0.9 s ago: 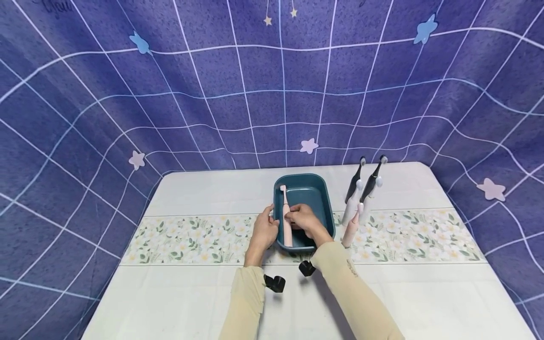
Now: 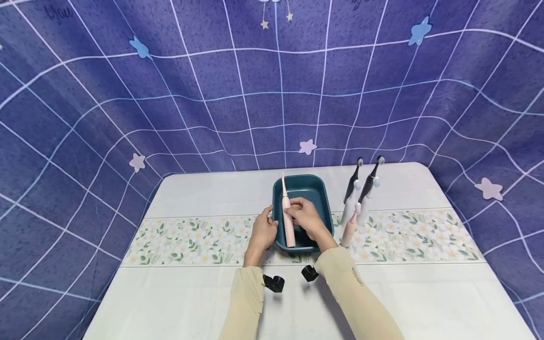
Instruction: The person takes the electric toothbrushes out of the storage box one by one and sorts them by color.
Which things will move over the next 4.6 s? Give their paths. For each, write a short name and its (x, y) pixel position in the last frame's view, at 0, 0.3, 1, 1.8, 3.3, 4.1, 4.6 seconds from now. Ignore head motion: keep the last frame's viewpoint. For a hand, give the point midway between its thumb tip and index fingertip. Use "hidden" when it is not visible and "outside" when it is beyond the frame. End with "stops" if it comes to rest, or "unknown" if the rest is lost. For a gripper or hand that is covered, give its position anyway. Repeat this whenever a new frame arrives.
pink electric toothbrush: (287, 216) (289, 213) (296, 227) (345, 251) (370, 226) stops
right hand: (280, 205) (281, 202) (289, 221) (339, 249) (366, 225) stops

